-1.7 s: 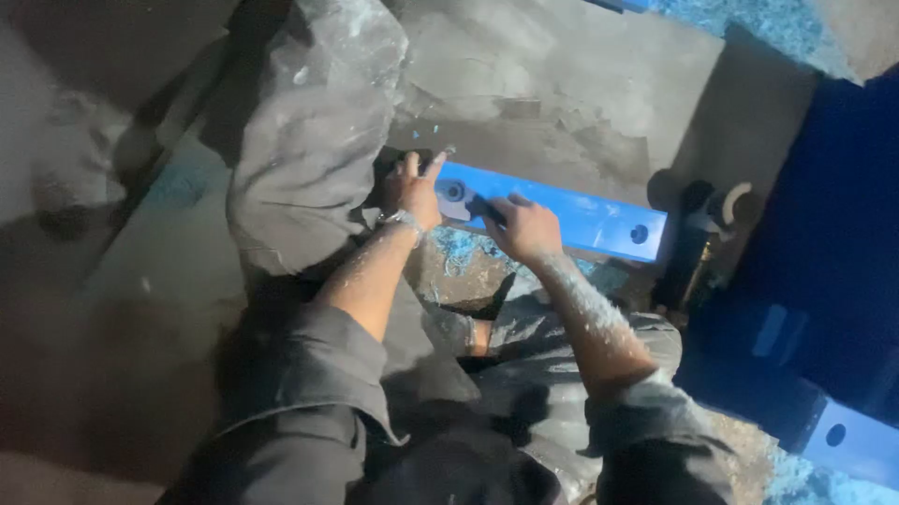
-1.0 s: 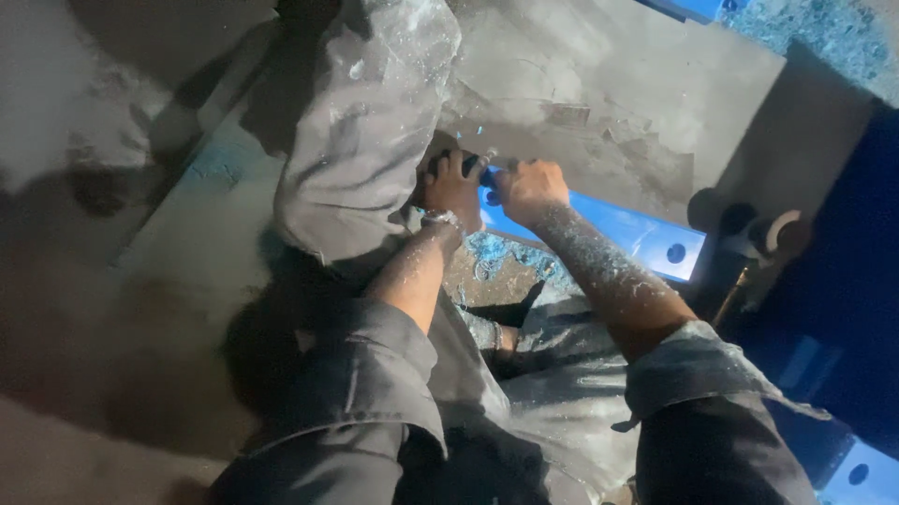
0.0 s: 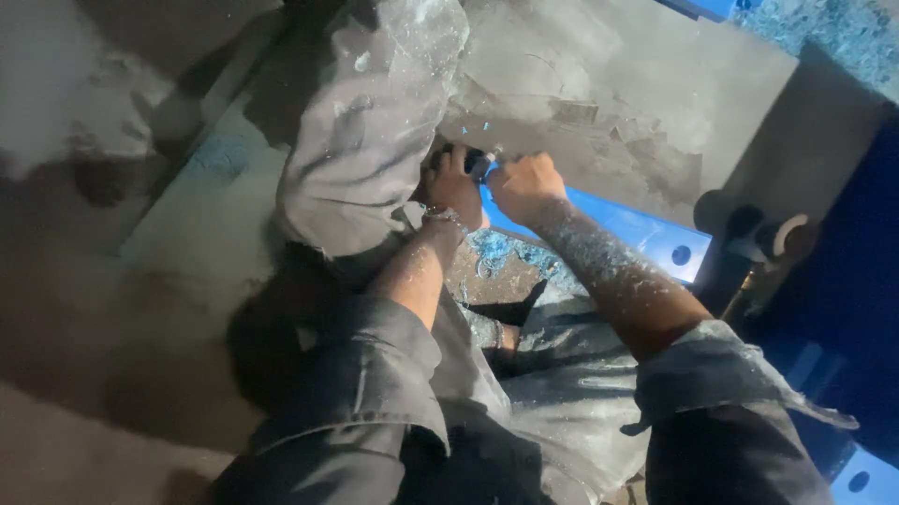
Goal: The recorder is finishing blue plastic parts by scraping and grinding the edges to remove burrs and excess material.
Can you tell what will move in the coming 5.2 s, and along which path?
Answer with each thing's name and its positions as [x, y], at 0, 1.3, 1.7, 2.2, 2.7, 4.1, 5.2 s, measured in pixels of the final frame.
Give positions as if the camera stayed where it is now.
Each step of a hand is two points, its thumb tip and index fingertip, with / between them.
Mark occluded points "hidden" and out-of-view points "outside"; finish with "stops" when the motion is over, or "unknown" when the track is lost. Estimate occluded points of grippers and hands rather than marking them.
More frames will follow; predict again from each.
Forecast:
blue plastic plate with two holes: [593, 223] [593, 226] [574, 226] [531, 219] [526, 218] [532, 226] outside
small hand scraper: [487, 170] [513, 189] [606, 259] [656, 278] [635, 244] [653, 275] outside
left hand: [473, 202]/[475, 169] [479, 217]/[485, 160] [502, 223]/[532, 181] [525, 256]/[548, 200] [530, 231]/[563, 203] [526, 255]/[567, 208] outside
right hand: [497, 184]/[508, 190] [515, 188]/[528, 187] [599, 262]/[597, 260] [643, 277]/[645, 273] [630, 252]/[635, 245] [652, 274]/[651, 289] outside

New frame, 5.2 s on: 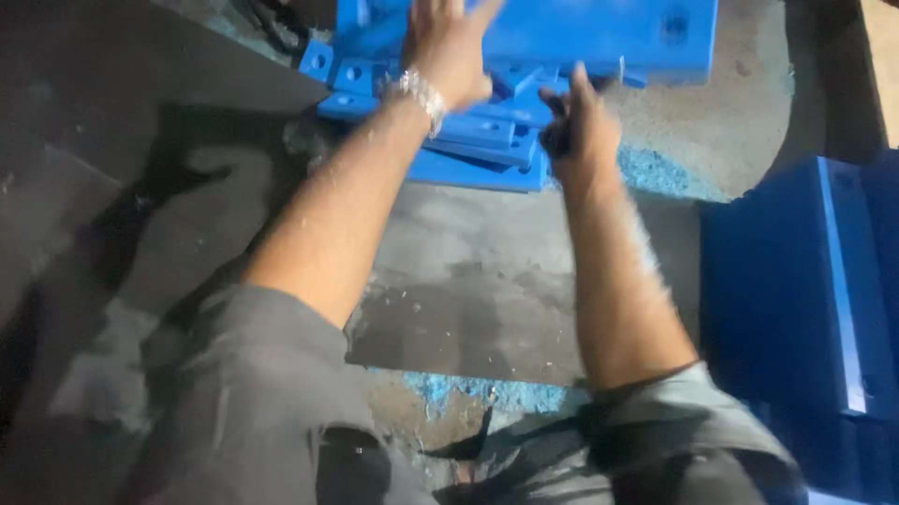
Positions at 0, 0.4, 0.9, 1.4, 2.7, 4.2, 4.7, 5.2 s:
blue plastic plate with two holes: outside outside outside outside [633, 498] [471, 377] stops
small hand scraper: [559, 129] [567, 302] outside outside outside [585, 366] [593, 364] [595, 365]
left hand: [488, 125]/[502, 47] [507, 316]/[506, 291] [598, 479]/[595, 456] outside [541, 468]/[543, 446] [495, 391]/[499, 336] [488, 387]/[497, 333] [487, 366]/[496, 337]
right hand: [580, 89]/[571, 106] [552, 294]/[545, 299] outside outside outside [582, 371]/[587, 368] [599, 372]/[610, 372] [566, 374]/[574, 372]

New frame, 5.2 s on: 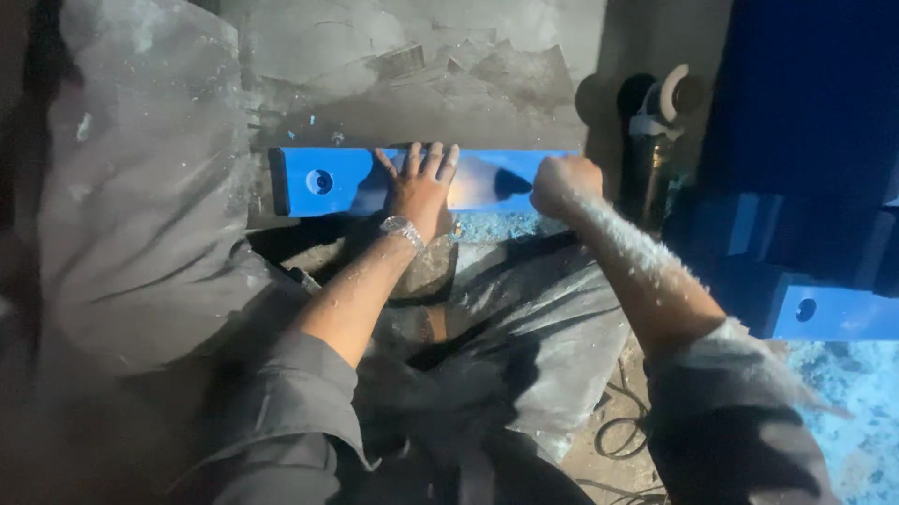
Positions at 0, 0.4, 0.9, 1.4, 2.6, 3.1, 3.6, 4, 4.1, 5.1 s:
blue plastic plate with two holes: [427, 181] [441, 185] [470, 191] [519, 182] [505, 168] [501, 167] [512, 166] [498, 178] [497, 179] [534, 151]
small hand scraper: [577, 177] [579, 177] [581, 230] [487, 209] [413, 175] [414, 159] [434, 209] [456, 284] stops
angle grinder: [652, 140] [652, 140] [652, 140] [652, 140] [652, 140] [652, 140] [652, 140] [652, 140] [652, 140] [761, 203]
left hand: [442, 186]/[453, 148] [440, 200]/[459, 149] [427, 230]/[427, 158] [394, 224]/[385, 150] [399, 211]/[378, 138] [394, 212]/[370, 138] [400, 201]/[380, 138] [441, 242]/[458, 166] [437, 242]/[460, 166] [415, 178]/[421, 151]
right hand: [541, 192]/[550, 187] [580, 182]/[604, 181] [580, 239]/[580, 232] [483, 220]/[483, 203] [409, 190]/[421, 186] [410, 161]/[425, 147] [429, 218]/[452, 214] [553, 230]/[567, 222] [599, 219]/[619, 208] [741, 253]/[717, 229]

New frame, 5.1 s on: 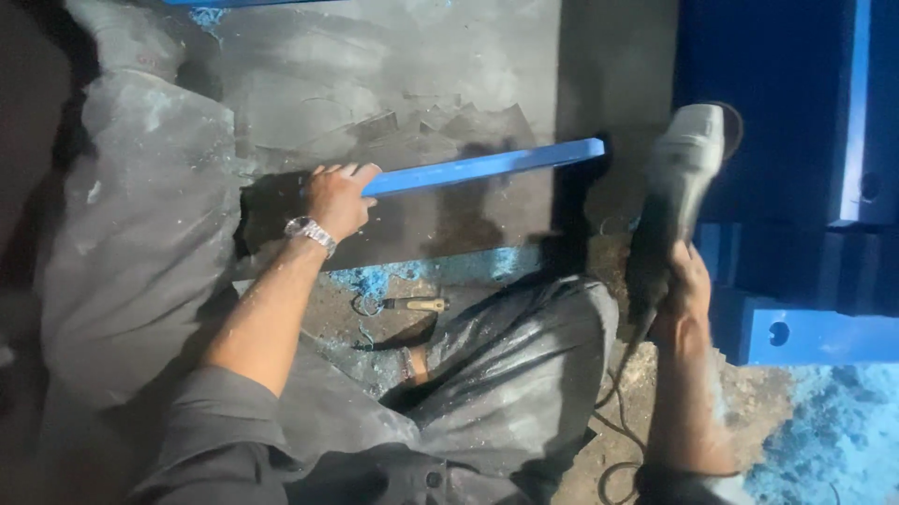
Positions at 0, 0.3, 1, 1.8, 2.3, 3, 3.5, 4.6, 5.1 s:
blue plastic plate with two holes: [471, 168] [454, 177] [457, 177] [457, 174] [460, 170] [461, 174] [466, 170] [498, 204] [497, 204]
angle grinder: [674, 199] [643, 246] [632, 225] [604, 210] [564, 211] [609, 214] [457, 218] [517, 275] [436, 272]
left hand: [372, 203]/[375, 177] [356, 208]/[358, 181] [366, 205]/[352, 186] [367, 204]/[354, 185] [364, 201]/[352, 184] [367, 202]/[353, 184] [348, 189]/[355, 181] [389, 227]/[384, 210] [383, 226]/[378, 206]
right hand: [664, 246]/[646, 228] [633, 255]/[626, 241] [609, 226]/[628, 210] [585, 218]/[605, 195] [545, 230]/[569, 200] [588, 218]/[608, 200] [450, 248]/[479, 204] [499, 285]/[523, 256] [422, 297]/[451, 254]

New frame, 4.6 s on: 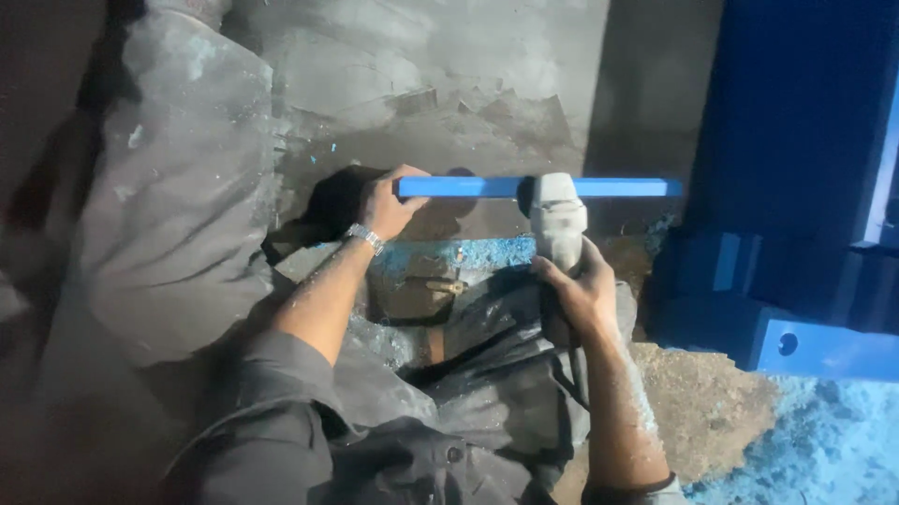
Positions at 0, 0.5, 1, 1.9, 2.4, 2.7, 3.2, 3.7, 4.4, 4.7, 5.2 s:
blue plastic plate with two holes: [538, 187] [536, 187] [558, 187] [549, 191] [548, 191] [547, 194] [544, 181] [487, 182] [476, 186] [472, 191] [487, 155]
angle grinder: [559, 252] [478, 243] [503, 238] [492, 259] [488, 264] [591, 260] [612, 271] [535, 266] [591, 248] [662, 268] [650, 308]
left hand: [427, 199]/[424, 181] [420, 198]/[418, 178] [429, 193]/[432, 175] [438, 200]/[435, 178] [426, 200]/[432, 184] [422, 205]/[430, 183] [432, 200]/[438, 176] [412, 201]/[425, 173] [413, 201]/[418, 177] [402, 198]/[406, 176] [366, 172]/[350, 139]
right hand: [539, 261]/[562, 237] [463, 265]/[492, 228] [481, 257]/[506, 222] [474, 284]/[497, 248] [470, 283]/[491, 248] [573, 268]/[583, 250] [595, 279]/[604, 262] [514, 281]/[540, 244] [575, 255]/[589, 238] [656, 259]/[656, 253] [643, 313]/[647, 294]

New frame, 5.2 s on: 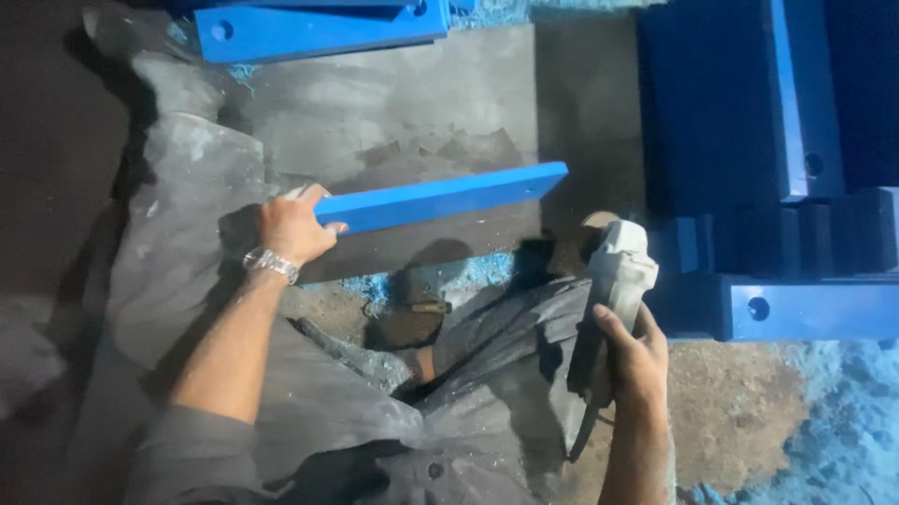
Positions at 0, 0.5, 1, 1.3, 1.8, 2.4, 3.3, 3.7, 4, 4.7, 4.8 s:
blue plastic plate with two holes: [447, 196] [365, 134] [459, 173] [464, 179] [469, 180] [467, 177] [466, 177] [463, 177] [465, 180] [471, 198] [476, 204]
angle grinder: [611, 306] [585, 319] [631, 347] [619, 344] [618, 334] [591, 337] [578, 340] [573, 337] [576, 343] [618, 397] [584, 417]
left hand: [344, 227]/[327, 202] [346, 176]/[322, 116] [500, 234]/[490, 189] [499, 238]/[500, 193] [509, 240]/[508, 194] [515, 239]/[511, 191] [511, 237]/[517, 193] [507, 235]/[516, 200] [514, 248]/[523, 202] [508, 265]/[517, 233] [512, 269]/[521, 243]
right hand: [602, 310]/[608, 294] [565, 332]/[579, 304] [597, 374]/[621, 338] [583, 376]/[616, 336] [579, 363]/[613, 325] [553, 373]/[588, 334] [534, 382]/[568, 340] [537, 381]/[570, 334] [539, 383]/[574, 338] [588, 436]/[613, 390] [562, 460]/[586, 401]

